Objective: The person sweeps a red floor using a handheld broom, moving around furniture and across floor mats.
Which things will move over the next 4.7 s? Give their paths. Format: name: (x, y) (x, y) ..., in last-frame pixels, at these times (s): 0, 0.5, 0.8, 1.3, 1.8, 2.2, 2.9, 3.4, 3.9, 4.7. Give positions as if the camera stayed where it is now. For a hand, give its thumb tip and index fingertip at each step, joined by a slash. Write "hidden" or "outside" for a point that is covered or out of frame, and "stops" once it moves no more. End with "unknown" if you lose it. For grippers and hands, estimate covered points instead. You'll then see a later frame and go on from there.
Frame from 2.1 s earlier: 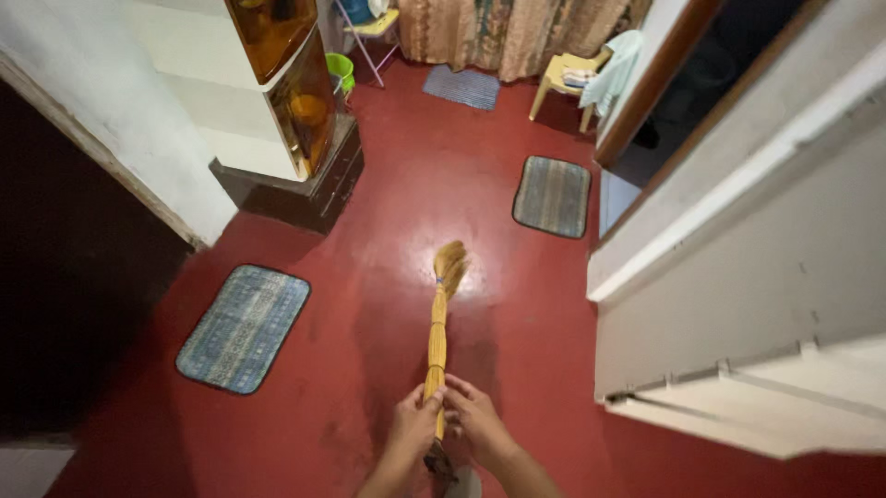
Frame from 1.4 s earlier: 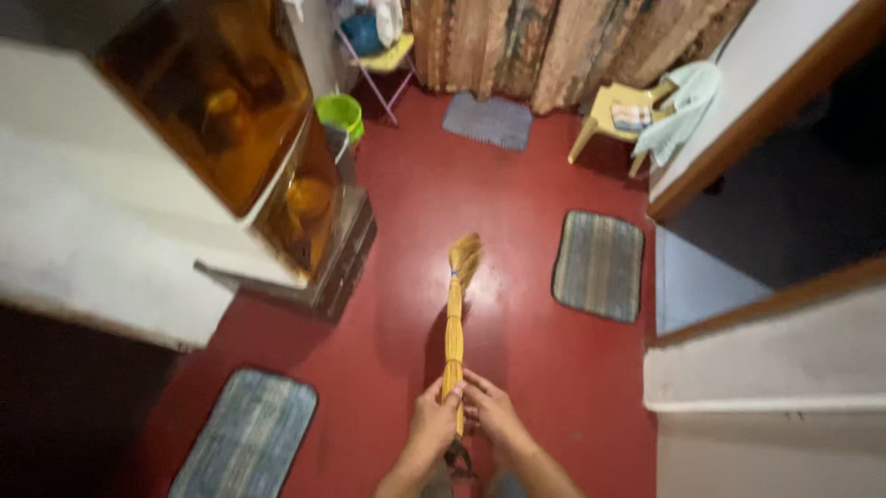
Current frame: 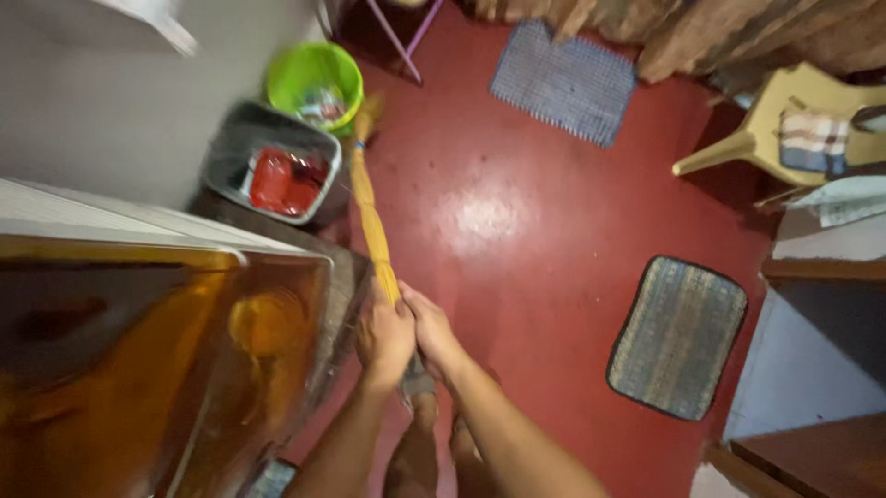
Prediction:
yellow grass broom: (372, 228) (436, 295) (398, 297) (480, 363) (466, 317) (500, 339) (415, 174) (481, 179) (515, 177) (473, 94)
left hand: (402, 299)/(381, 283) (436, 379)/(429, 360) (432, 377)/(416, 357) (453, 438)/(457, 420) (452, 385)/(444, 381) (448, 413)/(458, 389) (420, 242)/(416, 240) (440, 261)/(440, 241) (487, 221)/(490, 215) (455, 131)/(454, 130)
right hand: (409, 293)/(395, 284) (445, 377)/(434, 359) (432, 374)/(420, 357) (455, 440)/(445, 421) (448, 378)/(444, 362) (447, 400)/(457, 377) (419, 237)/(416, 224) (439, 262)/(451, 244) (490, 212)/(479, 210) (450, 136)/(447, 134)

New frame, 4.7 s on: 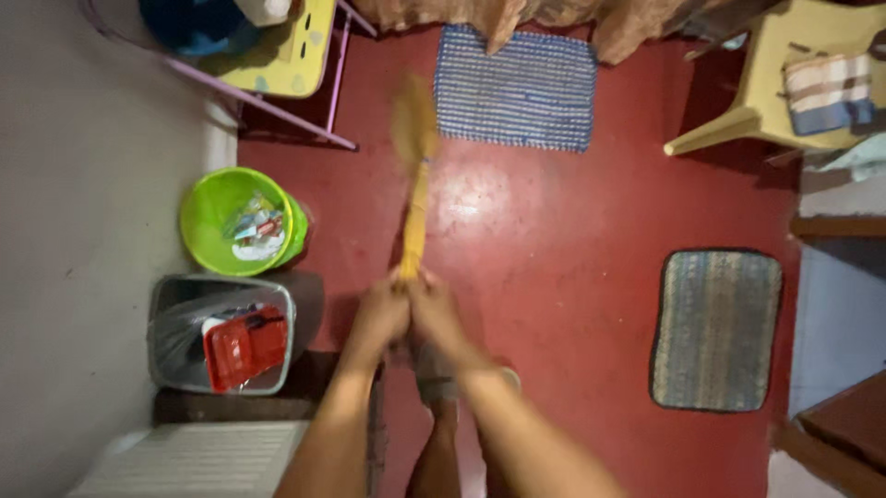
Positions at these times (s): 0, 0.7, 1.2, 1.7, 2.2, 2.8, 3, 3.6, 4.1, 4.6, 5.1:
yellow grass broom: (417, 219) (451, 204) (397, 120) (431, 88) (547, 89) (569, 90) (585, 69) (635, 106) (638, 206) (650, 219) (702, 337)
left hand: (409, 282)/(409, 270) (430, 291)/(432, 268) (416, 188)/(408, 182) (454, 199)/(431, 175) (543, 159)/(533, 147) (555, 156)/(555, 140) (559, 151)/(548, 133) (583, 169)/(577, 137) (569, 239)/(556, 236) (599, 266)/(584, 257) (619, 373)/(630, 340)
right hand: (406, 279)/(403, 266) (428, 281)/(425, 262) (405, 188)/(402, 196) (449, 190)/(443, 165) (538, 167)/(526, 157) (548, 165)/(543, 152) (550, 162)/(551, 141) (569, 176)/(575, 160) (584, 235)/(576, 232) (577, 264)/(579, 255) (588, 362)/(600, 355)

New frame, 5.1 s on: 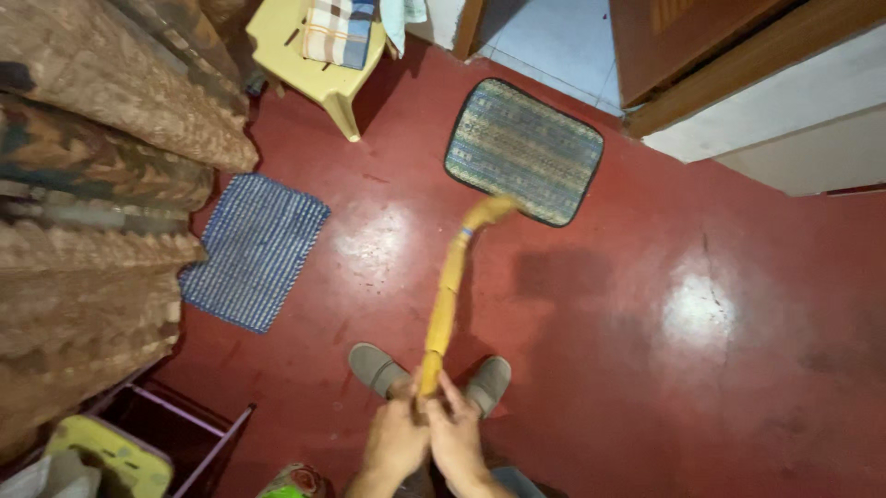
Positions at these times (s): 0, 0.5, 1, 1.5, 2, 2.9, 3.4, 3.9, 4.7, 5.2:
yellow grass broom: (448, 293) (388, 225) (435, 294) (460, 299) (511, 291) (343, 295) (573, 348) (583, 328) (552, 410) (592, 344)
left hand: (430, 400)/(421, 364) (389, 296)/(376, 283) (413, 398)/(401, 365) (420, 380)/(422, 352) (492, 381)/(490, 345) (369, 379)/(358, 369) (563, 416)/(552, 401) (534, 408)/(528, 364) (488, 383)/(493, 379) (555, 351)/(552, 341)
right hand: (428, 398)/(436, 372) (389, 296)/(383, 291) (431, 356)/(422, 347) (451, 358)/(442, 351) (506, 353)/(491, 354) (369, 366)/(359, 359) (553, 407)/(545, 394) (533, 386)/(520, 375) (484, 382)/(486, 369) (536, 339)/(534, 326)

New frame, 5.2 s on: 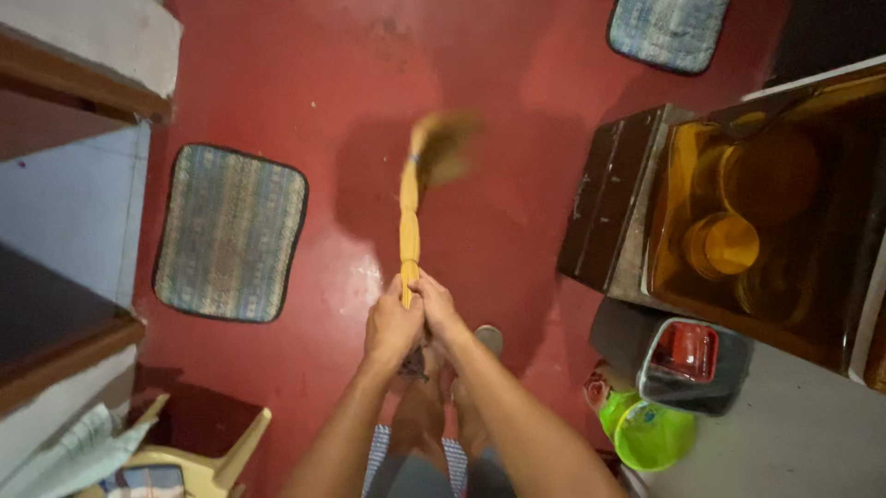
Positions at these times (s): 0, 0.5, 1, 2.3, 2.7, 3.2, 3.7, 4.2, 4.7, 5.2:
yellow grass broom: (410, 224) (519, 266) (524, 218) (547, 108) (447, 149) (395, 155) (323, 302) (391, 75) (377, 101) (369, 107)
left hand: (417, 297)/(411, 286) (498, 326)/(498, 314) (509, 300)/(497, 276) (551, 191)/(534, 175) (472, 196)/(460, 198) (468, 240)/(432, 234) (438, 315)/(420, 318) (449, 87)/(451, 90) (476, 95)/(464, 113) (481, 134)/(461, 147)
right hand: (417, 283)/(404, 280) (495, 322)/(486, 315) (511, 295)/(509, 280) (542, 205)/(531, 190) (461, 203)/(446, 216) (458, 242)/(440, 217) (424, 317)/(402, 312) (450, 92)/(441, 106) (466, 104)/(464, 121) (474, 131)/(450, 126)

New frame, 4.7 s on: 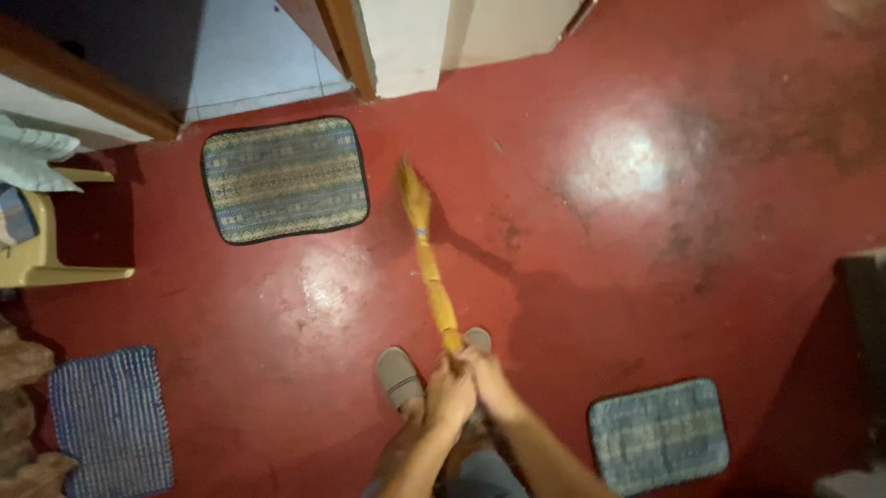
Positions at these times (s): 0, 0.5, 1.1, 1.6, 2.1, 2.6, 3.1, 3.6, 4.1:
yellow grass broom: (432, 279) (421, 280) (402, 361) (477, 365) (516, 368) (582, 357) (604, 353) (706, 302) (687, 306)
left hand: (468, 358)/(456, 348) (439, 380)/(427, 363) (478, 422)/(457, 409) (532, 400)/(530, 401) (589, 454)/(570, 439) (627, 405)/(621, 403) (687, 423)/(668, 413) (755, 372)/(738, 373) (741, 359)/(725, 359)
right hand: (460, 351)/(450, 351) (439, 373)/(439, 345) (469, 415)/(455, 390) (523, 396)/(520, 404) (577, 440)/(558, 415) (617, 401)/(608, 404) (673, 420)/(652, 404) (745, 368)/(721, 360) (719, 355)/(698, 348)

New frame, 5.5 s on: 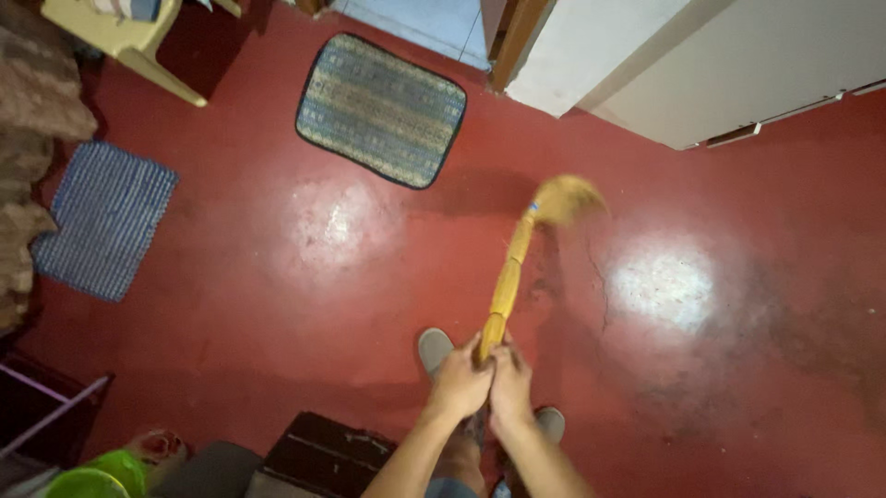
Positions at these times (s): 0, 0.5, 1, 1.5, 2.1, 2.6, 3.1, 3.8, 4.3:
yellow grass broom: (511, 274) (450, 241) (440, 230) (453, 225) (274, 132) (189, 122) (189, 87) (160, 35) (162, 44)
left hand: (494, 358)/(479, 332) (454, 298)/(449, 297) (451, 324)/(438, 302) (433, 324)/(431, 294) (300, 210)/(289, 195) (228, 172)/(225, 163) (174, 166)/(179, 151) (164, 92)/(175, 97) (155, 117)/(170, 123)
right hand: (497, 351)/(491, 333) (457, 302)/(448, 296) (456, 313)/(454, 297) (444, 312)/(443, 293) (314, 211)/(311, 204) (237, 174)/(237, 173) (201, 178)/(207, 172) (187, 107)/(186, 100) (168, 119)/(175, 111)

